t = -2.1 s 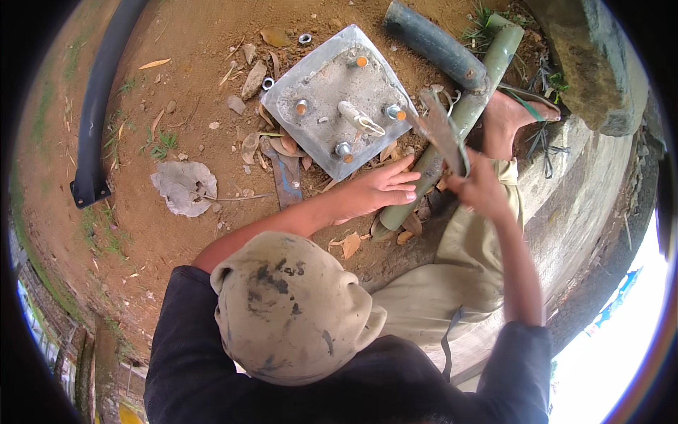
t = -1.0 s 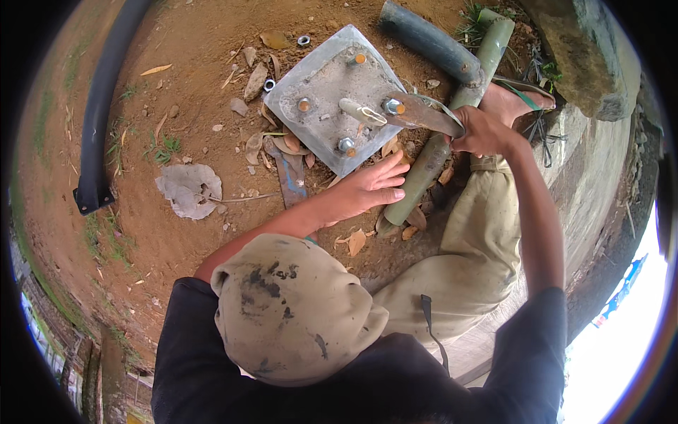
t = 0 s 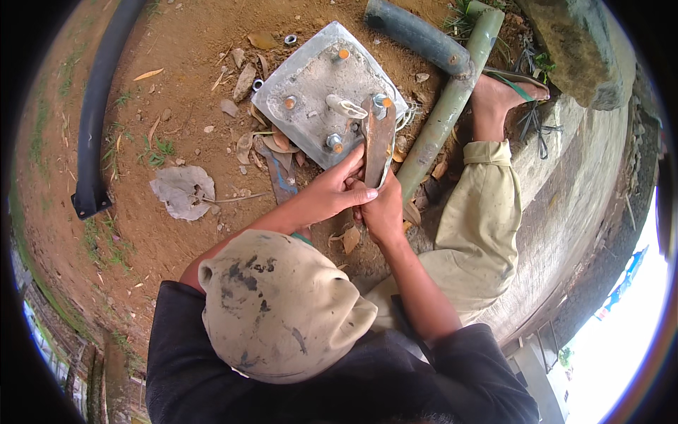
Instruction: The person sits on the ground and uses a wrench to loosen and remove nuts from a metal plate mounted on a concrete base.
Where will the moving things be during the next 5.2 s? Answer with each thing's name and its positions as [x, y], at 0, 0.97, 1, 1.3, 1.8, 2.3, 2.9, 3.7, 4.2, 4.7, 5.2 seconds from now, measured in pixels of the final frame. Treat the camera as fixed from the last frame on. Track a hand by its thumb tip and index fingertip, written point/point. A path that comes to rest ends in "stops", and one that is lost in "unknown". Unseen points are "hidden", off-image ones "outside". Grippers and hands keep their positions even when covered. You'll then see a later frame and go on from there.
rusty flat wrench with cord: [377, 152] [414, 130] [416, 122] [425, 142] [384, 150] [384, 147] [415, 121] [391, 146] [410, 133] [424, 146] [377, 152]
left hand: [377, 194]/[371, 143] [414, 200]/[410, 141] [422, 195]/[419, 136] [401, 195]/[397, 152] [384, 195]/[379, 140] [386, 193]/[378, 137] [427, 180]/[417, 139] [391, 198]/[377, 140] [410, 190]/[405, 141] [407, 186]/[403, 152] [369, 202]/[361, 147]
right hand: [355, 182]/[359, 174] [426, 156]/[417, 133] [439, 148]/[427, 125] [439, 167]/[434, 140] [367, 184]/[368, 174] [371, 178]/[371, 168] [439, 152]/[431, 136] [382, 179]/[384, 167] [421, 166]/[412, 147] [432, 179]/[430, 163] [354, 186]/[357, 177]

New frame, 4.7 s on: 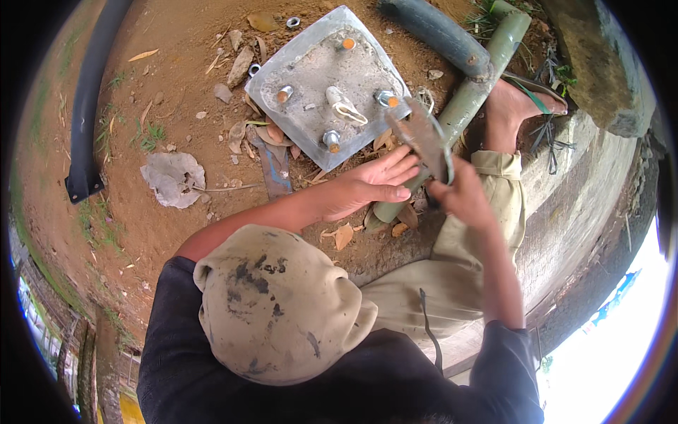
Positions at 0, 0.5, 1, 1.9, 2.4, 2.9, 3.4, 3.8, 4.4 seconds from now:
rusty flat wrench with cord: [429, 148] [378, 153] [368, 143] [432, 150] [378, 150] [412, 142] [401, 165] [381, 149] [409, 141]
left hand: [406, 196]/[406, 153] [363, 209]/[362, 144] [351, 210]/[348, 135] [379, 207]/[384, 159] [371, 208]/[373, 143] [367, 220]/[375, 160] [372, 220]/[381, 164] [377, 210]/[379, 143] [371, 225]/[376, 147]
right hand: [434, 185]/[434, 166] [350, 185]/[354, 176] [338, 171]/[340, 160] [437, 189]/[439, 176] [348, 180]/[349, 179] [409, 183]/[415, 178] [390, 205]/[395, 194] [354, 177]/[358, 173] [399, 183]/[404, 177]

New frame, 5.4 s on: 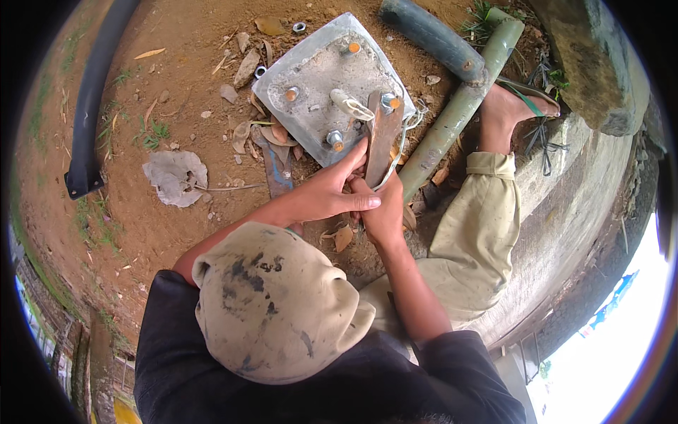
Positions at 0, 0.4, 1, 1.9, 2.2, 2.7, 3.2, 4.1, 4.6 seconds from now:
rusty flat wrench with cord: [380, 147] [386, 147] [434, 152] [399, 148] [433, 99] [398, 155] [375, 149] [382, 143] [366, 135]
left hand: [380, 205]/[376, 140] [372, 219]/[370, 142] [385, 211]/[383, 155] [382, 206]/[380, 141] [378, 210]/[382, 146] [383, 207]/[381, 147] [371, 197]/[367, 138] [396, 223]/[412, 191] outside/[422, 401]
right hand: [354, 178]/[356, 170] [362, 181]/[365, 169] [436, 188]/[437, 169] [389, 186]/[389, 173] [465, 112]/[456, 93] [378, 189]/[382, 181] [343, 177]/[343, 172] [357, 183]/[361, 183] [336, 153]/[343, 149]

